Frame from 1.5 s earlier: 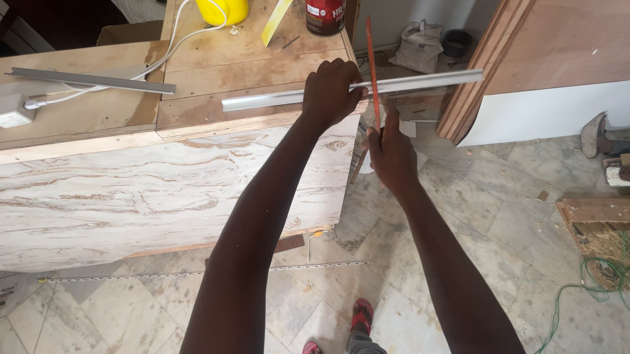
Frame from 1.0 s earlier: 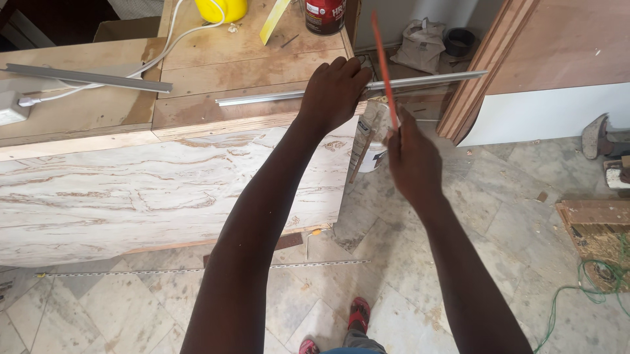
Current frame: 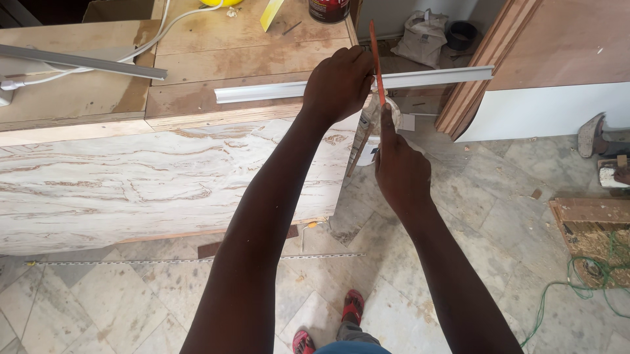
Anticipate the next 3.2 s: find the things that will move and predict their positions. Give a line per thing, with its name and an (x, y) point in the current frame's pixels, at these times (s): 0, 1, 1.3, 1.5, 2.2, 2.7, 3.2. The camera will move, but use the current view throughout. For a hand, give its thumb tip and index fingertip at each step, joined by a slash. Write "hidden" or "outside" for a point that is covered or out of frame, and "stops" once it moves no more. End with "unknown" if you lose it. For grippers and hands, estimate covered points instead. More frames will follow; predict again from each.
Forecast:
orange hacksaw: (378, 73) (378, 60) (381, 66) (381, 69) (384, 63) (379, 69) (382, 75)
right hand: (379, 152)/(390, 107) (372, 125)/(385, 96) (379, 139)/(390, 104) (377, 142)/(389, 104) (389, 123)/(403, 90) (391, 140)/(397, 99) (393, 144)/(399, 101)

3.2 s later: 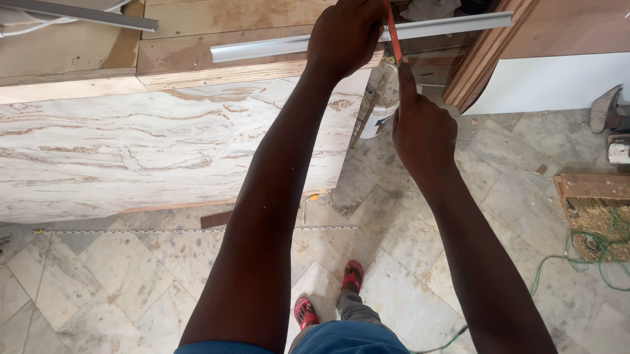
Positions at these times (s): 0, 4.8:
right hand: (401, 111)/(411, 61) (389, 93)/(401, 73)

